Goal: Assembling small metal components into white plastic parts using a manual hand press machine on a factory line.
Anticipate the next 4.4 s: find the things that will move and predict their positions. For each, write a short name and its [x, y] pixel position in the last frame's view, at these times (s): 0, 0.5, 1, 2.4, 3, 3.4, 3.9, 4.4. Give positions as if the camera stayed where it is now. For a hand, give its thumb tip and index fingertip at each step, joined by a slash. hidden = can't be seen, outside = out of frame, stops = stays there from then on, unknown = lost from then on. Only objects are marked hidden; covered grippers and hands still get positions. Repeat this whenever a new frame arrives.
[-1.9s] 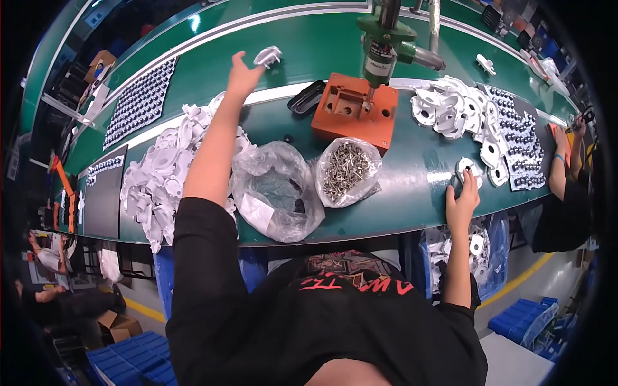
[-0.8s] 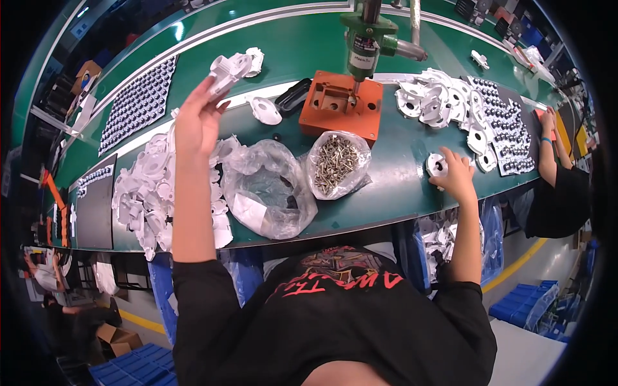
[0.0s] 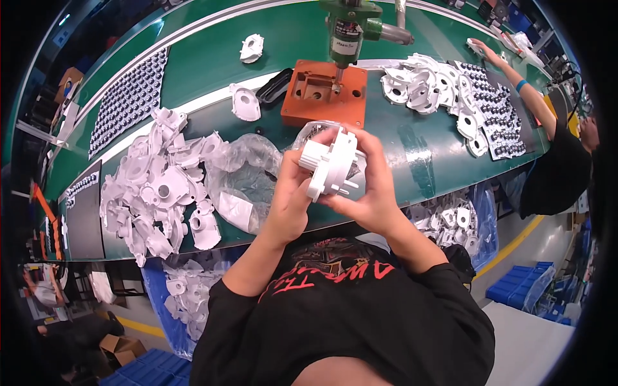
white plastic housing with round socket: [317, 159] [318, 156] [332, 137] [319, 88] stops
white plastic cover plate with hole: [341, 162] [335, 157] [345, 133] hidden hidden hidden hidden hidden
small metal pin: hidden hidden hidden hidden [326, 135] [331, 128] [376, 135] [391, 148]
small black round piece: hidden hidden hidden hidden [276, 196] [271, 178] hidden hidden
left hand: [313, 174]/[320, 141] [308, 161]/[319, 140] [336, 184]/[324, 155] [280, 130]/[280, 126] [278, 200]/[274, 190] [254, 185]/[261, 178] [281, 97]/[278, 94] [326, 68]/[324, 69]
right hand: [321, 195]/[349, 124] [312, 198]/[336, 126] [331, 154]/[349, 104] [327, 152]/[325, 142] [329, 138]/[334, 135] [338, 133]/[333, 126] [388, 133]/[378, 134] [403, 146]/[401, 141]

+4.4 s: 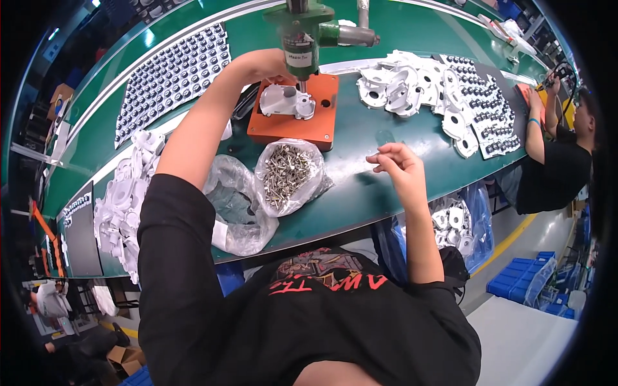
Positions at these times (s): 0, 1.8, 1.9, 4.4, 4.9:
white plastic housing with round socket: [286, 101] [279, 101] [278, 102] [216, 117] [233, 137]
press lever with red knob: [363, 12] [363, 12] [363, 12] [332, 65] [330, 24]
small metal pin: [368, 158] [310, 92] [309, 92] hidden hidden
small black round piece: hidden [303, 100] [303, 100] [286, 105] [286, 105]
left hand: [297, 77]/[295, 77] [290, 114]/[282, 102] [290, 114]/[282, 102] [297, 115]/[299, 107] [299, 98]/[294, 81]
right hand: [381, 155]/[379, 150] [313, 93]/[313, 87] [313, 94]/[313, 87] [409, 151]/[405, 133] outside

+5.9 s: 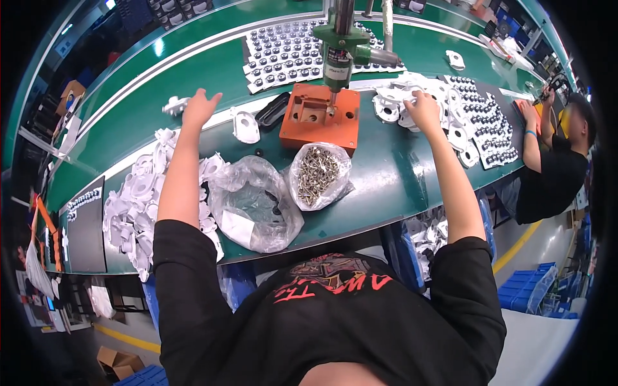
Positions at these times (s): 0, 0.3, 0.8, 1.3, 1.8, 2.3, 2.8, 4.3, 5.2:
second white plastic housing with round socket: [245, 126] [247, 135] [246, 129] [234, 145] [240, 142] [318, 120] [320, 141] [326, 105] [318, 112]
second white plastic cover plate with hole: [413, 108] [412, 107] [423, 109] [400, 152] [384, 152] [347, 148] [335, 141] hidden hidden
left hand: [220, 96]/[205, 95] [241, 121]/[229, 118] [237, 116]/[236, 110] [234, 131]/[228, 128] [234, 144]/[226, 135] [300, 151]/[297, 121] [326, 181]/[317, 147] [305, 118]/[311, 115] [299, 131]/[304, 116]
right hand: [407, 102]/[415, 93] [408, 101]/[414, 91] [430, 108]/[434, 95] [413, 136]/[395, 129] [402, 160]/[390, 132] [351, 158]/[355, 114] [328, 165]/[340, 117] [308, 187]/[304, 170] [296, 182]/[299, 176]

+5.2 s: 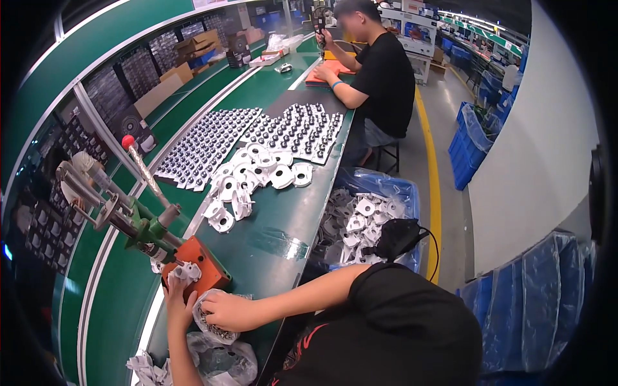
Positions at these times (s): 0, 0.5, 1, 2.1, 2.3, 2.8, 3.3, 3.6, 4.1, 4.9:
left hand: [191, 292]/[184, 281] [170, 358]/[162, 348] [174, 355]/[170, 346] [145, 358]/[137, 359] [145, 361]/[138, 358] [141, 355]/[132, 356] [144, 359]/[135, 357] [149, 351]/[140, 354] [147, 338]/[138, 339] [206, 337]/[205, 325]
right hand: [217, 326]/[214, 321] [213, 325]/[211, 321] [207, 320]/[204, 315] [199, 313]/[196, 310] [199, 310]/[195, 308] [204, 307]/[202, 308] [199, 307]/[199, 304] [207, 303]/[206, 301] [212, 305]/[208, 304] [215, 301]/[210, 300]

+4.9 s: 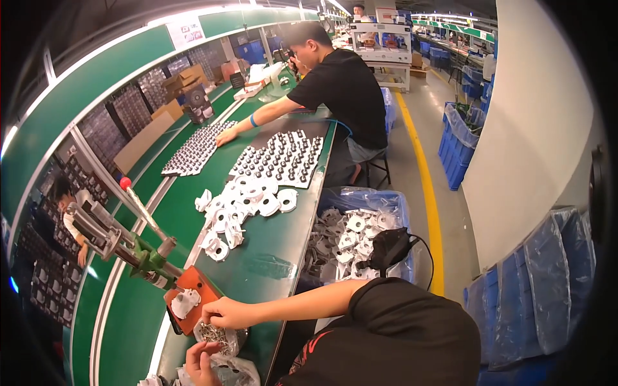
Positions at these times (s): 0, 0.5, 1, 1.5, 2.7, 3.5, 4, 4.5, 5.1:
second small metal pin: hidden hidden hidden [231, 292] [213, 306] [211, 287] [212, 285] [222, 279] [205, 280]
second small black round piece: hidden hidden hidden hidden hidden [230, 368] [205, 366] [196, 332] [190, 293]
left hand: [206, 352]/[206, 342] [202, 367]/[204, 358] [216, 379]/[216, 371] outside/[226, 379] outside [242, 370]/[231, 366] [212, 367]/[208, 365] [175, 289]/[175, 289] [184, 289]/[185, 284]
right hand: [214, 321]/[209, 320] [207, 321]/[203, 324] [199, 322]/[197, 323] [220, 280]/[216, 279] [217, 303]/[212, 303] [213, 285]/[211, 285] [214, 285]/[211, 285] [225, 277]/[222, 277] [208, 277]/[204, 276]

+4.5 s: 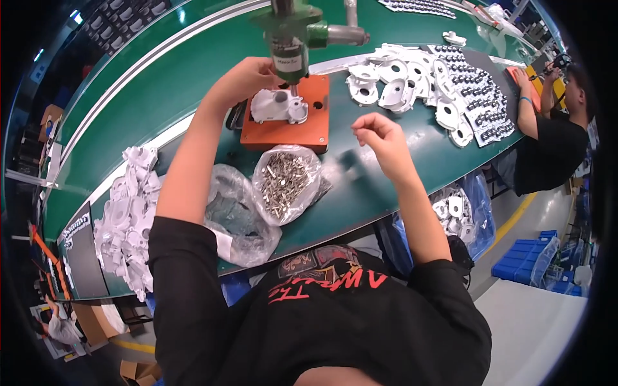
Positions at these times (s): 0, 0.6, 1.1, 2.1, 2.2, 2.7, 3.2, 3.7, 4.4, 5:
second white plastic housing with round socket: [279, 106] [279, 106] [281, 104] [279, 104] [278, 105] [277, 105] [278, 108] [251, 95] [144, 138] [144, 138]
third white plastic housing with round socket: hidden hidden hidden hidden hidden hidden hidden hidden [194, 247] [242, 224]
third white plastic cover plate with hole: hidden hidden hidden hidden hidden hidden hidden hidden [418, 78] [304, 176]
press lever with red knob: [351, 12] [351, 12] [351, 12] [351, 12] [351, 12] outside [410, 69] [346, 3] stops
second small metal pin: [352, 128] [330, 108] [303, 95] hidden hidden hidden hidden hidden hidden hidden
second small black round piece: [257, 152] [295, 103] [294, 105] [294, 105] [294, 105] [294, 105] [294, 105] hidden hidden hidden
left hand: [280, 83]/[279, 81] [289, 90]/[294, 86] [293, 123]/[290, 105] [294, 121]/[287, 100] [293, 123]/[286, 102] [292, 123]/[288, 109] [283, 111]/[273, 91] [259, 95]/[236, 90] [194, 248]/[179, 235] [244, 239]/[222, 206]
right hand: [358, 130]/[354, 127] [338, 110]/[333, 103] [304, 94]/[295, 83] [323, 80]/[322, 71] [348, 35]/[348, 31] unknown

